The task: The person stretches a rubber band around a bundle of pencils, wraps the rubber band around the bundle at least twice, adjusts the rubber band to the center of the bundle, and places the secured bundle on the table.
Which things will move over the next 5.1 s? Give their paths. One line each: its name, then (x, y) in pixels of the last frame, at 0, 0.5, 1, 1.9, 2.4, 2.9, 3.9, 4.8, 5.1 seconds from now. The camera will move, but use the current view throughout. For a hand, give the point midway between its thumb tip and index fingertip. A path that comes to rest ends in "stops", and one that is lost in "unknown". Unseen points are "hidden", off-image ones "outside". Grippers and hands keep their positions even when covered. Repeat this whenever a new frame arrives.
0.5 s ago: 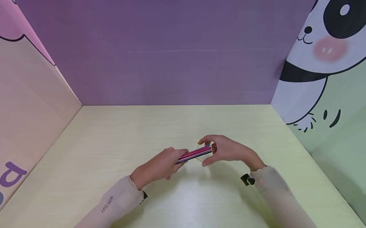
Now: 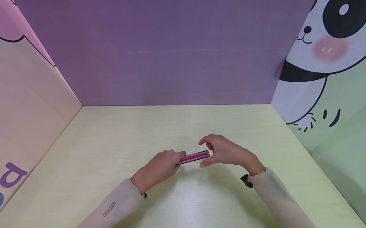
bundle of colored pencils: (181, 161) (181, 160) (178, 155) (173, 140) (172, 138) (174, 139) (180, 156) (173, 151) (166, 146)
yellow rubber band: (196, 154) (193, 157) (190, 151) (185, 137) (182, 136) (187, 139) (196, 154) (187, 146) (180, 140)
left hand: (175, 162) (172, 161) (171, 158) (172, 141) (173, 139) (175, 140) (173, 156) (167, 151) (160, 148)
right hand: (195, 155) (195, 159) (192, 153) (180, 156) (180, 156) (188, 141) (193, 154) (187, 147) (190, 145)

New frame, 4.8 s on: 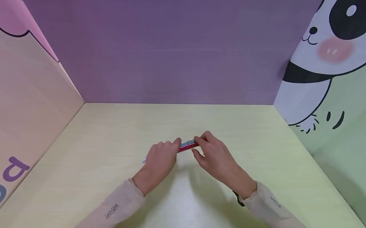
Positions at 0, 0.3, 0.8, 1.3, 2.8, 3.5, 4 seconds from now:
bundle of colored pencils: (174, 149) (168, 145) (181, 151) (185, 153) (191, 147) (193, 147) (193, 139)
yellow rubber band: (189, 145) (182, 139) (193, 149) (192, 152) (201, 146) (197, 147) (198, 139)
left hand: (168, 149) (162, 147) (171, 151) (176, 155) (179, 153) (180, 155) (177, 131)
right hand: (189, 146) (192, 144) (192, 146) (187, 149) (195, 144) (199, 148) (201, 135)

